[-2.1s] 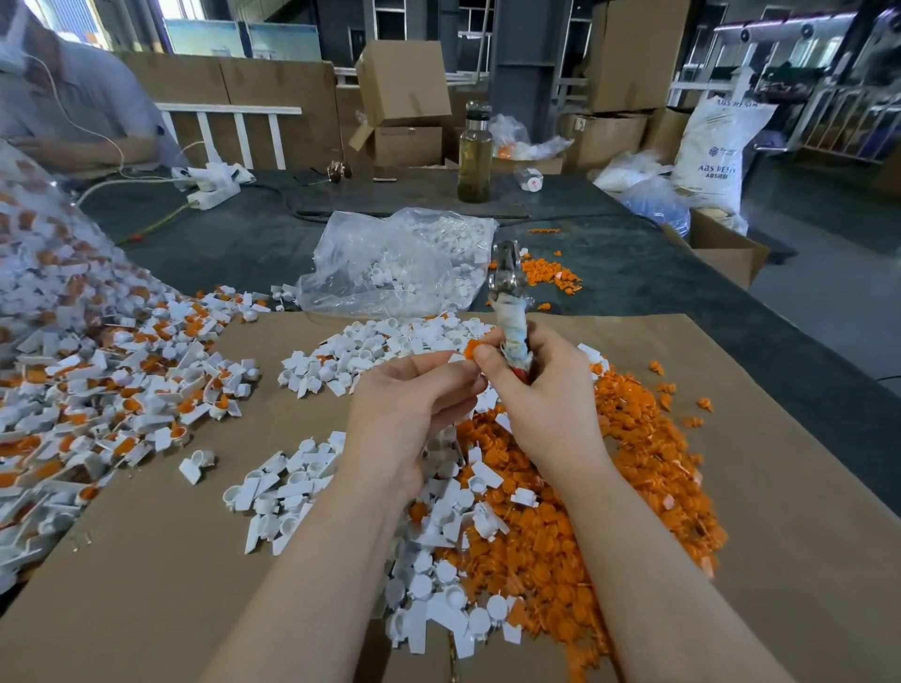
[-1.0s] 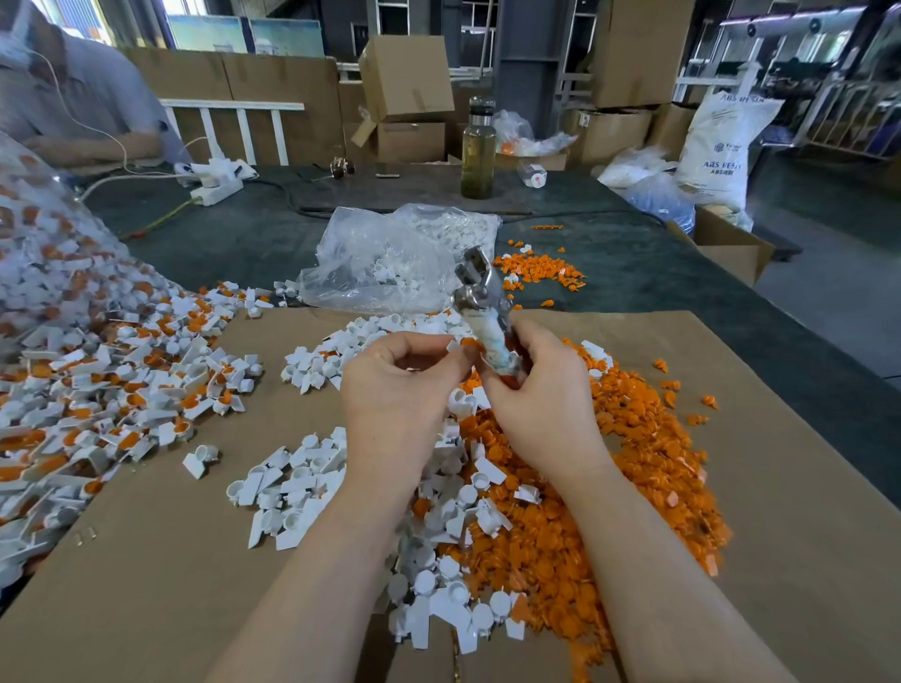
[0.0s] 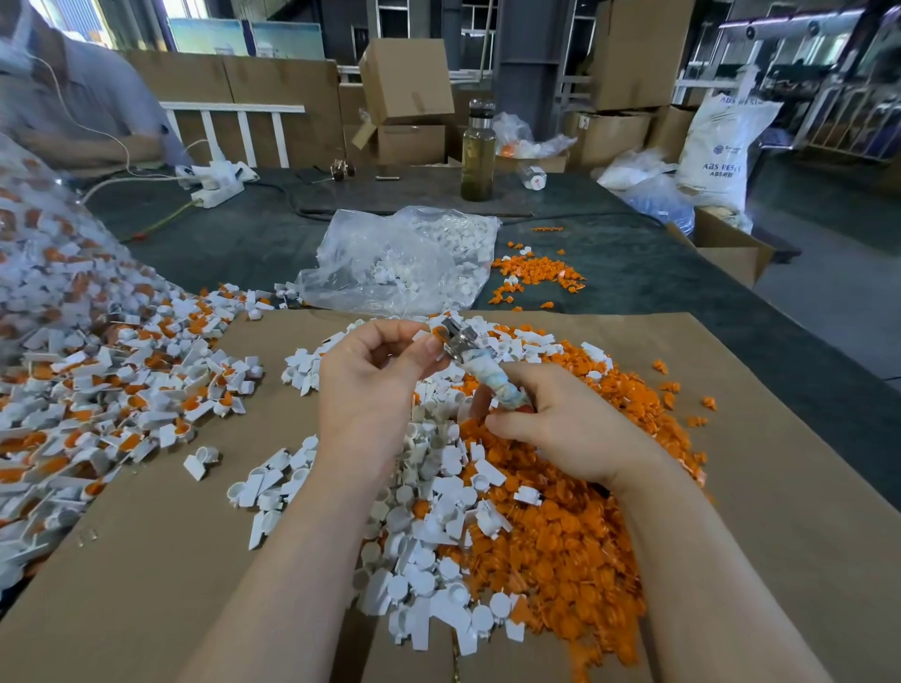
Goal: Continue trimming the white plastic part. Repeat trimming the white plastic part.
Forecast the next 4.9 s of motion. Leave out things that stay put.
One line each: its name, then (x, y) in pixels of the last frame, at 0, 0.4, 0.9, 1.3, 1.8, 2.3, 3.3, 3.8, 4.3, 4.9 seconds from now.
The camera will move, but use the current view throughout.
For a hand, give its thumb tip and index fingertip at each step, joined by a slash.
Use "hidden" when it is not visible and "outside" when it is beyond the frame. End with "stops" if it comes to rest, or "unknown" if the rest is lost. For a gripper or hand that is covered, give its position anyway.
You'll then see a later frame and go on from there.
metal pliers with taped handle: (486, 369) (481, 368) (528, 359) (542, 369) (516, 382) (505, 391) (518, 379) (509, 380) (499, 389) (517, 325)
small white plastic part: (425, 334) (421, 336) (260, 356) hidden hidden hidden hidden hidden hidden hidden
small orange plastic insert: (439, 334) (433, 333) (248, 355) hidden hidden hidden hidden hidden hidden hidden
small white plastic part: hidden hidden hidden hidden hidden hidden (397, 364) (403, 362) (409, 362) (451, 363)
left hand: (435, 339)/(432, 334) (432, 341)/(429, 336) (264, 361)/(268, 353) (205, 384)/(211, 373) (351, 377)/(356, 368) (353, 401)/(354, 391) (408, 368)/(395, 365) (412, 365)/(399, 366) (417, 368)/(406, 366) (458, 370)/(448, 370)
right hand: (483, 417)/(484, 416) (490, 415)/(478, 416) (528, 388)/(539, 398) (554, 399)/(566, 408) (521, 407)/(532, 394) (517, 412)/(524, 401) (537, 407)/(544, 393) (520, 400)/(525, 379) (513, 409)/(518, 393) (486, 361)/(490, 354)

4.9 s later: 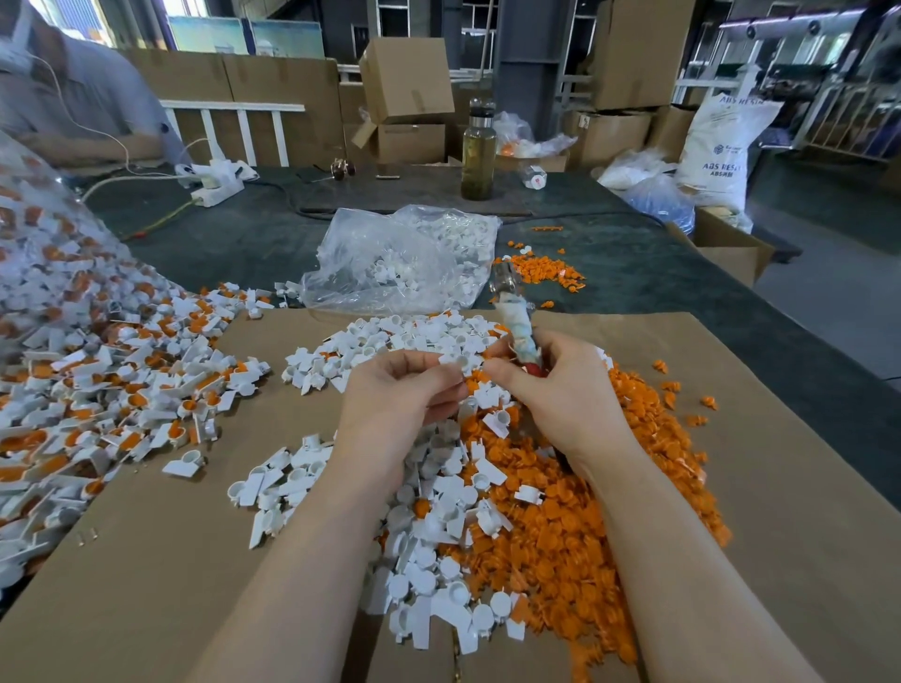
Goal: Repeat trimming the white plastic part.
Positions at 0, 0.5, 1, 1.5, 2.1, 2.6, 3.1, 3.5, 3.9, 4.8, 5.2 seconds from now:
metal pliers with taped handle: (518, 324) (514, 319) (509, 317) (496, 323) (489, 358) (481, 367) (476, 367) (509, 352) (546, 360) (529, 380) (537, 344)
small white plastic part: (452, 362) (459, 353) (469, 353) (464, 356) (423, 332) (416, 327) (415, 329) (287, 346) hidden hidden hidden
small orange plastic insert: hidden (476, 353) (482, 353) (478, 360) (440, 331) (433, 325) (429, 328) (277, 340) hidden hidden hidden
left hand: (458, 369)/(448, 369) (466, 357)/(457, 355) (476, 357)/(475, 348) (477, 352)/(473, 353) (433, 336)/(430, 336) (427, 334)/(424, 331) (426, 336)/(425, 335) (284, 344)/(296, 336) (217, 387)/(226, 367) (396, 404)/(402, 389) (411, 390)/(404, 401)
right hand: (487, 360)/(491, 354) (479, 353)/(499, 332) (478, 354)/(495, 329) (494, 373)/(486, 329) (481, 410)/(484, 394) (479, 420)/(466, 410) (488, 416)/(469, 415) (504, 383)/(514, 389) (558, 396)/(567, 397) (539, 403)/(557, 396) (529, 373)/(545, 371)

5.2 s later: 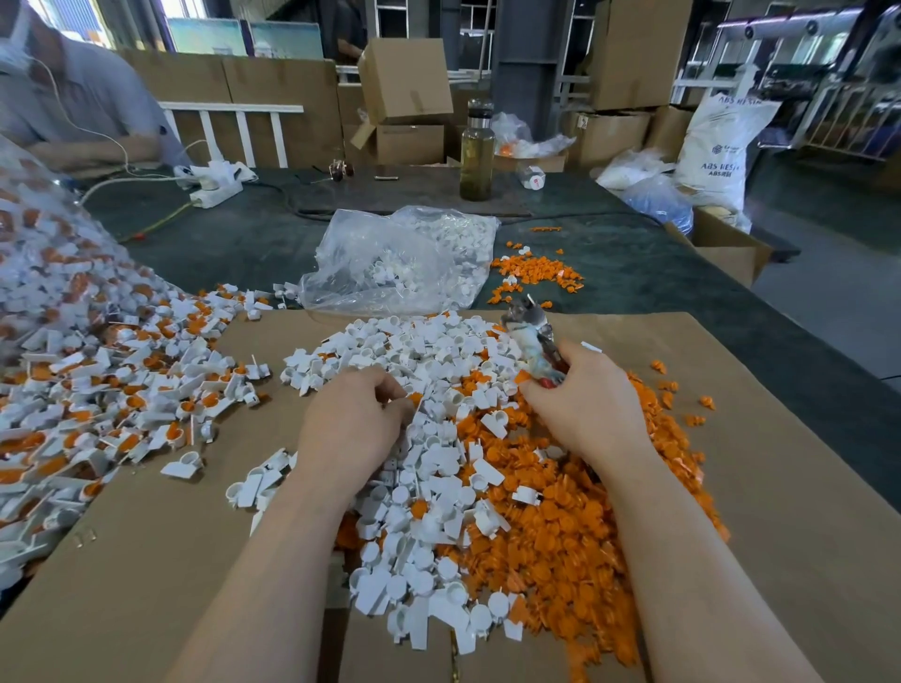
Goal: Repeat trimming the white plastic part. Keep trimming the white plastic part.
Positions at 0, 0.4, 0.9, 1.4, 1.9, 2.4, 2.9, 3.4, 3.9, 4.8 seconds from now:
metal pliers with taped handle: (535, 345) (514, 328) (503, 334) (515, 323) (518, 318) (512, 321) (508, 324) (501, 326) (486, 335) (486, 370)
small white plastic part: hidden (431, 360) (456, 368) (460, 364) (461, 353) (459, 347) (459, 345) (462, 350) (452, 351) (425, 337)
small orange plastic insert: hidden hidden hidden (487, 361) (483, 347) (476, 342) (475, 342) (475, 349) (467, 354) (441, 335)
left hand: (409, 391)/(402, 402) (445, 358)/(445, 343) (473, 362)/(480, 361) (465, 369)/(460, 357) (463, 361)/(455, 361) (469, 357)/(467, 355) (468, 355)/(461, 356) (470, 357)/(467, 356) (460, 345)/(453, 356) (435, 339)/(433, 344)
right hand: (527, 373)/(543, 372) (488, 366)/(497, 365) (472, 357)/(481, 361) (485, 357)/(485, 346) (482, 345)/(489, 338) (477, 342)/(492, 343) (476, 347)/(496, 350) (475, 355)/(494, 360) (474, 368)/(481, 365) (477, 423)/(471, 418)

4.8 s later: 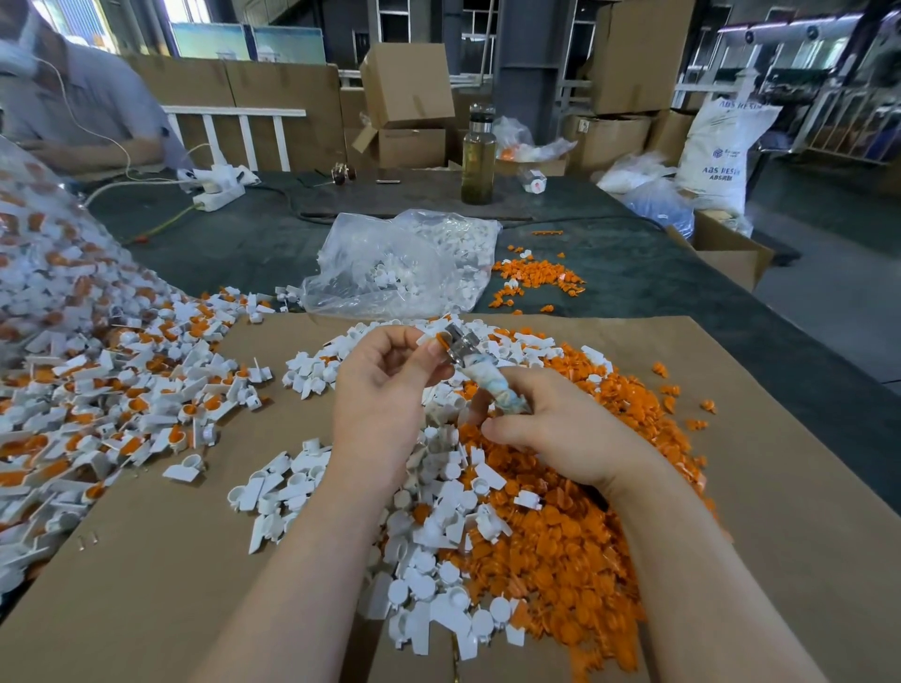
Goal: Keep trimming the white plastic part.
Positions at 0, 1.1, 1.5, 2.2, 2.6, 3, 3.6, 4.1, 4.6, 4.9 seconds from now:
metal pliers with taped handle: (487, 373) (541, 355) (533, 370) (511, 387) (525, 356) (530, 337) (517, 328) (509, 330) (503, 332) (495, 336)
small white plastic part: (427, 341) (228, 371) hidden hidden hidden hidden hidden hidden hidden hidden
small orange plastic insert: (442, 338) (215, 374) hidden hidden hidden hidden hidden hidden hidden hidden
small white plastic part: hidden hidden hidden hidden hidden (389, 378) (436, 354) (457, 354) (465, 357) (464, 359)
left hand: (436, 342)/(434, 347) (234, 379)/(239, 361) (205, 368)/(206, 353) (384, 408)/(389, 404) (387, 418)/(390, 417) (390, 373)/(388, 379) (450, 364)/(439, 354) (463, 362)/(456, 359) (473, 356)/(472, 356) (472, 353)/(471, 358)
right hand: (478, 426)/(471, 421) (546, 382)/(555, 389) (552, 406)/(558, 404) (524, 411)/(527, 398) (511, 376)/(539, 374) (513, 364)/(519, 354) (490, 360)/(492, 339) (480, 356)/(490, 339) (478, 363)/(494, 353) (479, 365)/(484, 356)

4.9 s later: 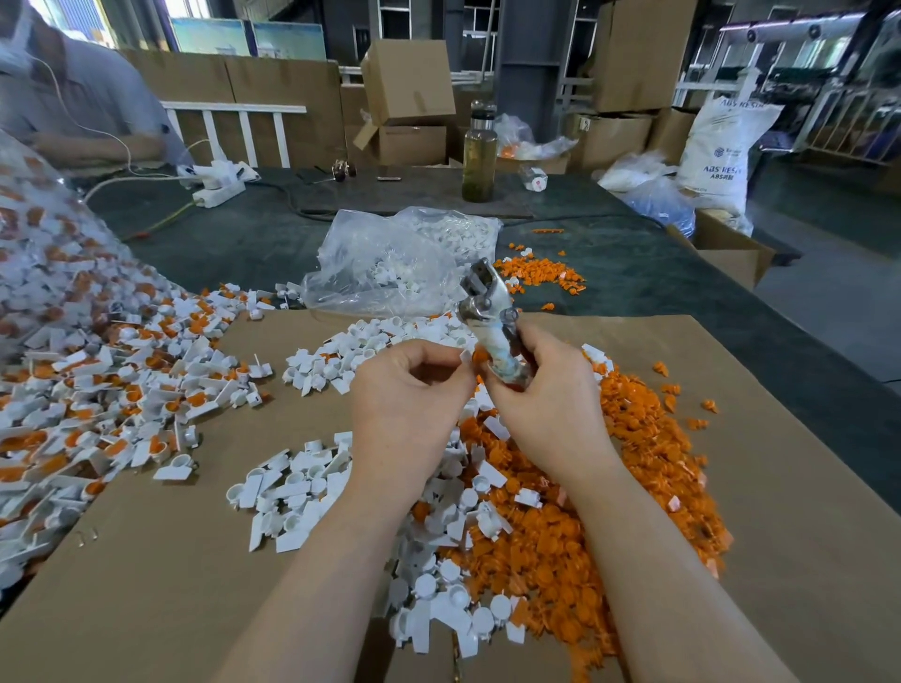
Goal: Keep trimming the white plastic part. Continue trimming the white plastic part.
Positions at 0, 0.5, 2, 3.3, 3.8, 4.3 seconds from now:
metal pliers with taped handle: (497, 334) (502, 336) (499, 355) (522, 383) (522, 383) (524, 362)
small white plastic part: (466, 356) (444, 350) (311, 335) hidden hidden hidden
small orange plastic insert: (479, 356) (460, 348) (301, 330) hidden hidden hidden
left hand: (474, 350)/(474, 356) (451, 345)/(447, 349) (309, 336)/(316, 333) (374, 402)/(389, 387) (377, 396)/(366, 389) (408, 353)/(396, 335)
right hand: (481, 362)/(486, 353) (487, 368)/(486, 354) (493, 389)/(496, 386) (535, 410)/(545, 396) (523, 406)/(548, 398) (515, 381)/(536, 384)

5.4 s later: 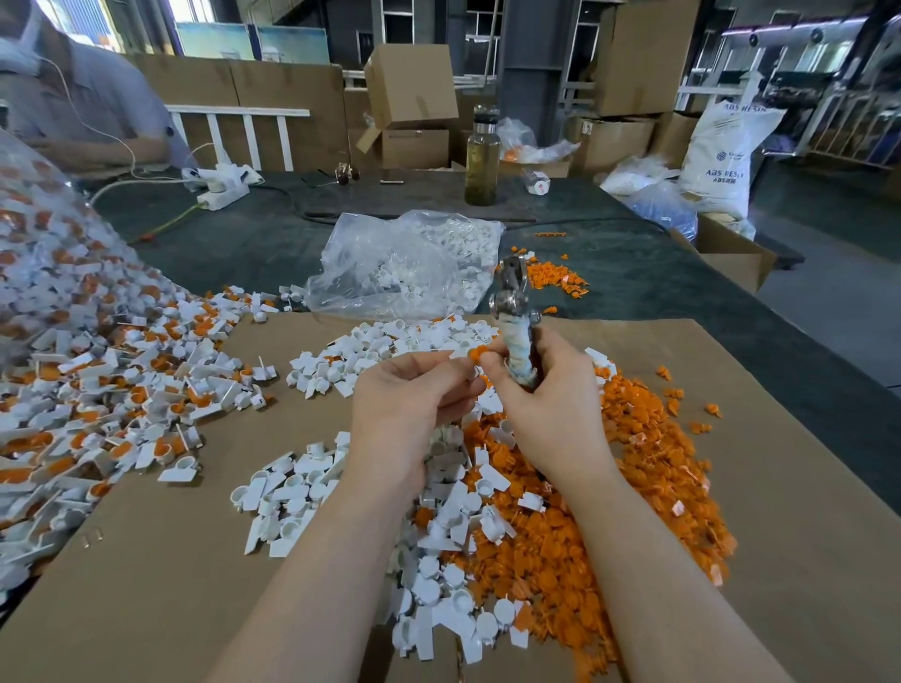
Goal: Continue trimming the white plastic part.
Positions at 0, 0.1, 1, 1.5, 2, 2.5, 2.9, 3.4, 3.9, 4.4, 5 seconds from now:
metal pliers with taped handle: (517, 332) (518, 333) (499, 338) (498, 371) (488, 372) (479, 371) (502, 364) (499, 359) (461, 357) (537, 346) (521, 383)
small white plastic part: (462, 355) (464, 353) (456, 351) (434, 340) (432, 337) (418, 337) (256, 367) hidden hidden hidden hidden
small orange plastic insert: (477, 353) (481, 351) (470, 349) (451, 338) (447, 336) (432, 335) (244, 367) hidden hidden hidden hidden
left hand: (469, 364)/(463, 361) (473, 362)/(468, 360) (465, 346)/(460, 352) (444, 341)/(441, 343) (441, 342)/(439, 342) (425, 342)/(425, 342) (258, 376)/(264, 367) (423, 340)/(415, 321) (475, 372)/(458, 349) (439, 383)/(401, 356) (457, 420)/(419, 375)
right hand: (481, 350)/(489, 346) (483, 349)/(494, 344) (478, 366)/(480, 352) (475, 412)/(483, 402) (474, 415)/(474, 408) (479, 408)/(481, 406) (498, 396)/(508, 396) (490, 391)/(503, 380) (468, 412)/(469, 354) (563, 382)/(575, 371) (549, 414)/(558, 404)

